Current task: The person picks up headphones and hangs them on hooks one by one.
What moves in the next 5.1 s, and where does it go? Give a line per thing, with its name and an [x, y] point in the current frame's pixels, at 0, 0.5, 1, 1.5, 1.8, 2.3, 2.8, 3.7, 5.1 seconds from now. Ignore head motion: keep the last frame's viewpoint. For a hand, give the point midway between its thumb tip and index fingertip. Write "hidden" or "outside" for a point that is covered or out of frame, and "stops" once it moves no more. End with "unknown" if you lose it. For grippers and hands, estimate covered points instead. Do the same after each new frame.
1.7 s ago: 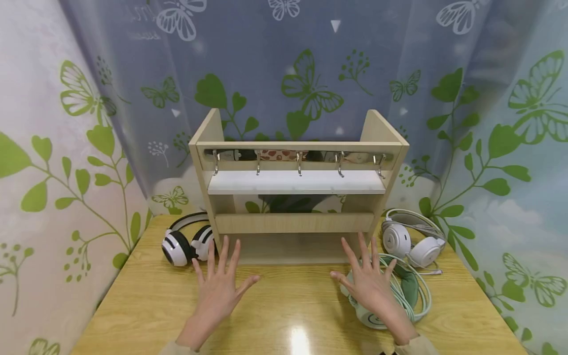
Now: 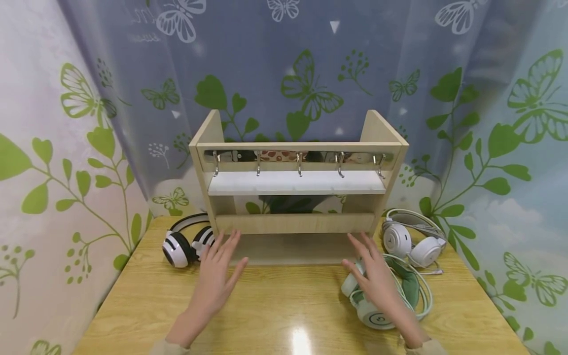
left hand: [247, 242] [244, 236] [229, 222] [217, 203] [212, 192] [204, 171] [206, 154] [217, 150] [220, 151]
right hand: [343, 243] [356, 237] [370, 236] [386, 237] [398, 236] [410, 236] [415, 237] [426, 254] [427, 273]

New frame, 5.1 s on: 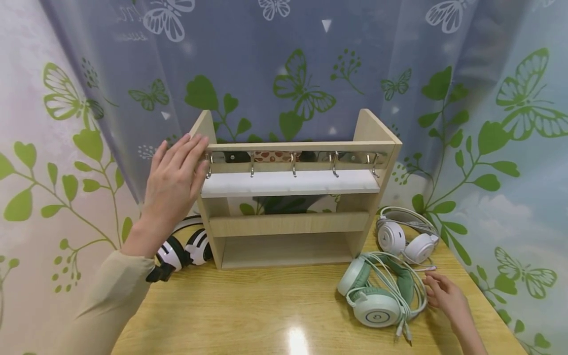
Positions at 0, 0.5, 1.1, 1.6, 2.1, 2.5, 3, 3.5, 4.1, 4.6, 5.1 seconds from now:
right hand: [421, 270] [419, 274] [414, 279] [417, 278] [416, 279] [414, 273] [411, 267] [410, 266] [407, 265] [406, 263] [403, 258]

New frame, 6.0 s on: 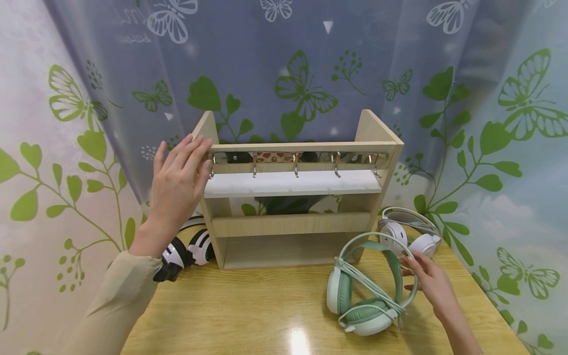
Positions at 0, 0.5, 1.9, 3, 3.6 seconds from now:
right hand: [399, 251] [394, 247] [389, 239] [393, 237] [396, 231]

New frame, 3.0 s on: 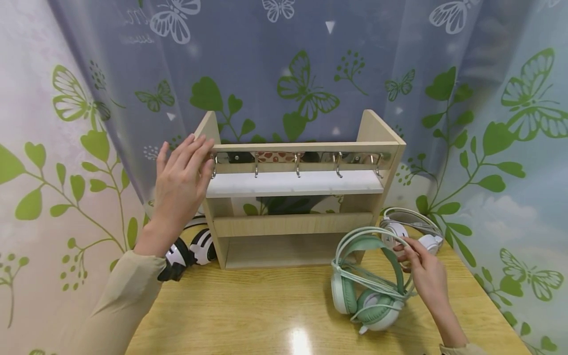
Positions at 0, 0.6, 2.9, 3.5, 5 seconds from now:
mint green headphones: [372, 280] [374, 275] [379, 259] [379, 254] [379, 244]
right hand: [395, 238] [397, 231] [404, 217] [403, 212] [404, 200]

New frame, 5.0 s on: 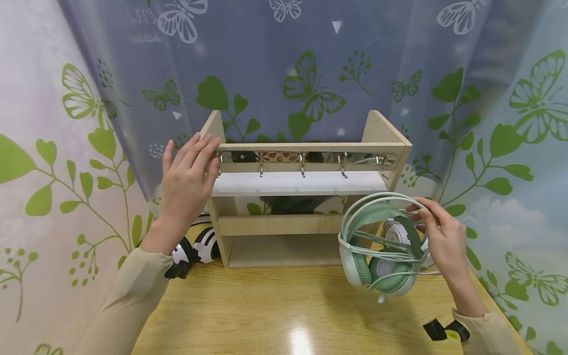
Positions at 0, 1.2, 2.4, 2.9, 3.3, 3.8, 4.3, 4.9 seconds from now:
mint green headphones: [383, 246] [384, 237] [384, 225] [382, 224] stops
right hand: [409, 202] [410, 191] [409, 179] [406, 179] stops

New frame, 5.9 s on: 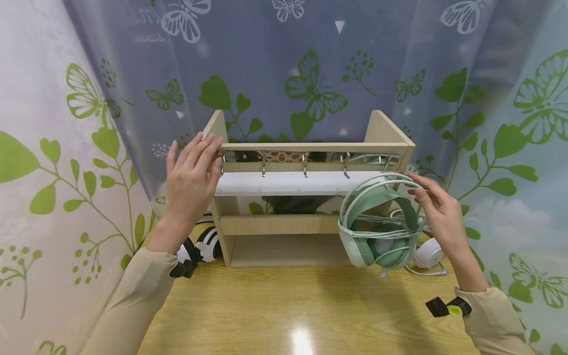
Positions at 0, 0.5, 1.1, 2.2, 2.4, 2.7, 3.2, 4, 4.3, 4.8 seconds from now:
right hand: [406, 183] [410, 184] [414, 187] [433, 201] [432, 205] [428, 211] [423, 220] [417, 232] stops

